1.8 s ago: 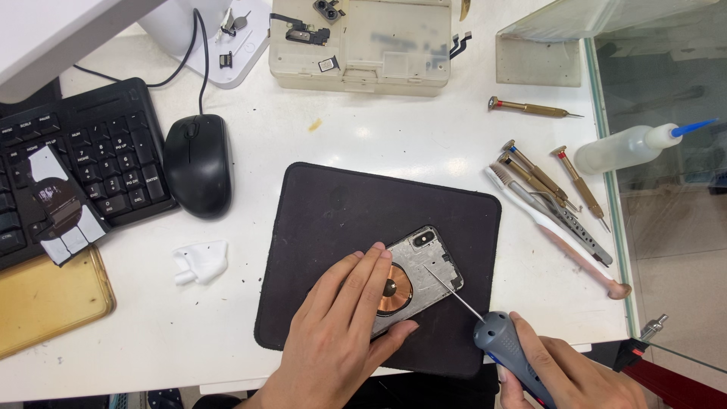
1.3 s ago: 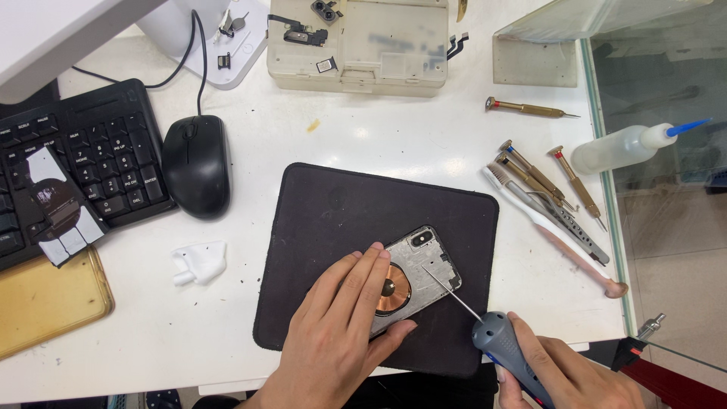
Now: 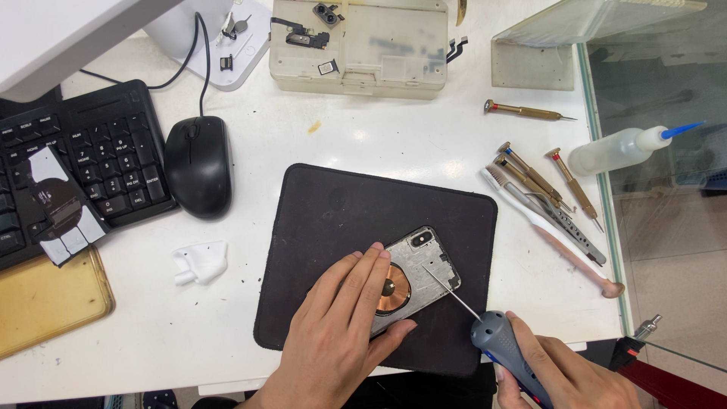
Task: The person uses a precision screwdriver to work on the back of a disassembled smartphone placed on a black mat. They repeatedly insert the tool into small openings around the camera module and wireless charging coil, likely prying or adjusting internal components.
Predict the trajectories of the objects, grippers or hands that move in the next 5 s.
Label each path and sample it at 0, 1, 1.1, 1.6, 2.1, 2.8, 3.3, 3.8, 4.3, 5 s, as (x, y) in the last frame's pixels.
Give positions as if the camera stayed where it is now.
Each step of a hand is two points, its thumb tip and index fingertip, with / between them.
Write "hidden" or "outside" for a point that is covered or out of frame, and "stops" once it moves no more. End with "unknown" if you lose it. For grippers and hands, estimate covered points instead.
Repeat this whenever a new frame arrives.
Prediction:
gray electric screwdriver tool with thin metal shaft: (503, 348) (494, 344) (493, 344) (494, 340) (491, 336) (490, 335) (485, 333) (484, 333) (493, 326) (490, 325)
right hand: (513, 370)/(517, 320) (502, 369)/(508, 318) (501, 370)/(504, 316) (501, 364)/(509, 312) (499, 359)/(505, 307) (497, 358)/(501, 303) (491, 355)/(494, 302) (488, 354)/(492, 298) (495, 349)/(505, 297) (492, 349)/(503, 294)

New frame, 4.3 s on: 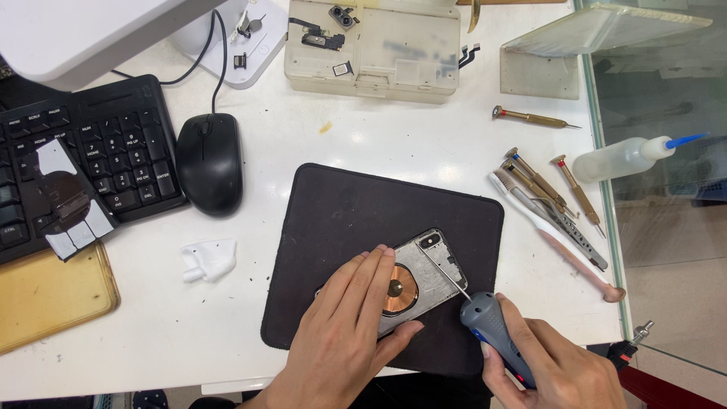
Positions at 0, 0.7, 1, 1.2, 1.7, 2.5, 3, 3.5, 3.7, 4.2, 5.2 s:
gray electric screwdriver tool with thin metal shaft: (492, 328) (490, 327) (490, 327) (490, 327) (489, 326) (482, 328) (483, 327) (480, 328) (478, 328) (475, 330) (472, 331)
left hand: (417, 332)/(385, 260) (420, 332)/(386, 260) (420, 332)/(385, 259) (420, 333)/(385, 260) (420, 332)/(385, 259) (420, 329)/(386, 259) (420, 330)/(386, 256) (421, 333)/(380, 251) (422, 334)/(380, 250) (421, 333)/(382, 250) (416, 333)/(364, 244)
right hand: (494, 350)/(504, 300) (491, 351)/(503, 297) (492, 351)/(504, 297) (490, 349)/(503, 296) (490, 349)/(502, 296) (480, 350)/(492, 297) (485, 352)/(497, 300) (480, 352)/(491, 300) (480, 349)/(488, 300) (476, 352)/(485, 299) (470, 352)/(482, 298)

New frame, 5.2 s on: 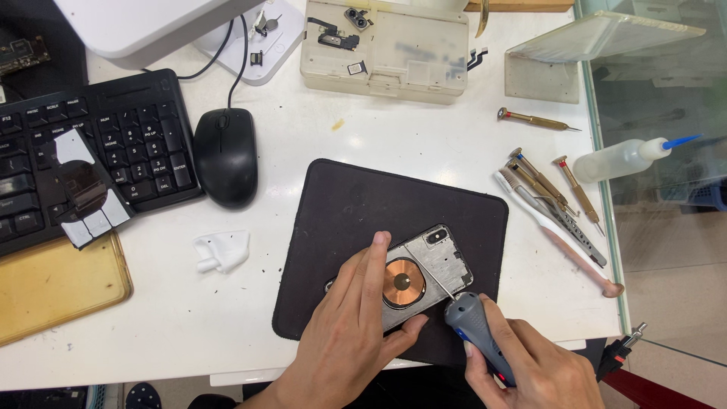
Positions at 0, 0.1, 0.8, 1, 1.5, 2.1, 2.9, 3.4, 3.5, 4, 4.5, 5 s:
gray electric screwdriver tool with thin metal shaft: (475, 327) (475, 327) (466, 334) (470, 332) (451, 349) (438, 353) (445, 354) (445, 354) (445, 353) (443, 355) (436, 354) (444, 379)
disassembled smartphone with copper charging coil: (402, 282) (402, 282) (403, 283) (394, 287) (371, 304) (370, 303) (371, 304) (373, 303) (373, 303) (372, 302) (368, 302) (381, 298)
left hand: (423, 327)/(374, 239) (423, 326)/(374, 240) (422, 334)/(372, 240) (415, 346)/(349, 250) (379, 363)/(313, 284) (378, 365)/(306, 286) (379, 365)/(309, 287) (381, 364)/(313, 287) (381, 365)/(313, 287) (379, 366)/(312, 285) (378, 365)/(310, 286) (370, 387)/(345, 313)
right hand: (473, 348)/(485, 295) (473, 348)/(485, 295) (467, 356)/(476, 301) (472, 352)/(480, 303) (455, 368)/(462, 317) (445, 371)/(447, 319) (454, 370)/(453, 321) (449, 372)/(454, 320) (449, 370)/(453, 319) (445, 368)/(454, 324) (442, 370)/(445, 321) (453, 394)/(453, 344)

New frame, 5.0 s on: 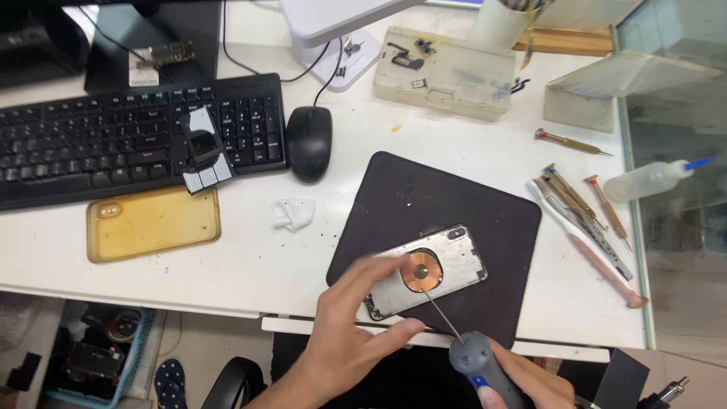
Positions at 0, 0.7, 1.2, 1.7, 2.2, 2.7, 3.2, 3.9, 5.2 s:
gray electric screwdriver tool with thin metal shaft: (476, 364) outside (474, 388) (488, 352) (529, 370) (538, 320) (551, 302) (558, 294) (581, 287)
disassembled smartphone with copper charging coil: (421, 272) (421, 272) (421, 272) (421, 272) (421, 272) (435, 262) (427, 266) (422, 232) (460, 231)
left hand: (420, 327)/(406, 263) (499, 377)/(509, 387) (355, 294)/(365, 283) (298, 234)/(292, 233) (327, 247)/(327, 224) (452, 293)/(441, 229) (444, 294)/(428, 233) (463, 269)/(473, 225) (481, 326)/(495, 291)
right hand: (484, 377)/(486, 334) outside/(459, 402) (506, 402)/(463, 376) (475, 355)/(466, 349) (512, 371)/(512, 344) (536, 337)/(547, 297) (552, 321)/(561, 281) (554, 310)/(569, 274) (576, 303)/(595, 271)

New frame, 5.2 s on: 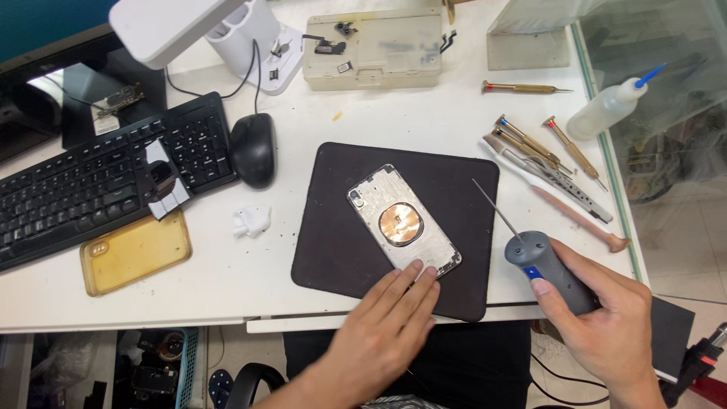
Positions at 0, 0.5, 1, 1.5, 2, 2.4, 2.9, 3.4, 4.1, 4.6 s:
gray electric screwdriver tool with thin metal shaft: (541, 261) (539, 263) (540, 264) (551, 276) (505, 288) (505, 303) (515, 323) (518, 328) stops
disassembled smartphone with copper charging coil: (402, 224) (399, 229) (395, 224) (394, 221) (384, 240) (386, 249) stops
left hand: (425, 320)/(431, 283) (401, 290)/(413, 277) (450, 351)/(437, 279) (386, 259)/(386, 188) (403, 273)/(364, 217) (406, 281)/(367, 228) stops
right hand: (537, 280)/(556, 241) (536, 284)/(553, 244) (538, 285)/(555, 242) (548, 294)/(569, 250) (505, 306)/(516, 266) (513, 328)/(518, 277) (522, 348)/(531, 297) (528, 353)/(531, 302) (524, 348)/(529, 298) (527, 353)/(534, 303)

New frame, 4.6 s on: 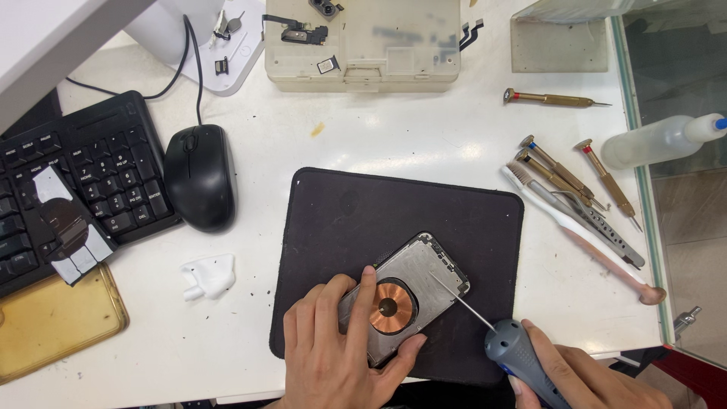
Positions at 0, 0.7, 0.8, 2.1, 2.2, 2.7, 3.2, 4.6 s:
gray electric screwdriver tool with thin metal shaft: (518, 356) (509, 334) (510, 331) (488, 341) (488, 341) (476, 352) (468, 360) (463, 373)
disassembled smartphone with copper charging coil: (391, 306) (391, 307) (391, 308) (391, 309) (391, 310) (387, 310) (378, 312) (374, 319)
left hand: (415, 343)/(365, 280) (417, 347)/(365, 282) (417, 347)/(364, 282) (422, 366)/(355, 282) (399, 377)/(343, 295) (363, 385)/(295, 325) (361, 389)/(292, 329) (361, 391)/(269, 327)
right hand: (524, 382)/(531, 327) (515, 360)/(526, 306) (514, 356)/(529, 302) (493, 364)/(503, 310) (490, 360)/(504, 311) (478, 370)/(487, 317) (473, 376)/(480, 326) (462, 387)/(473, 331)

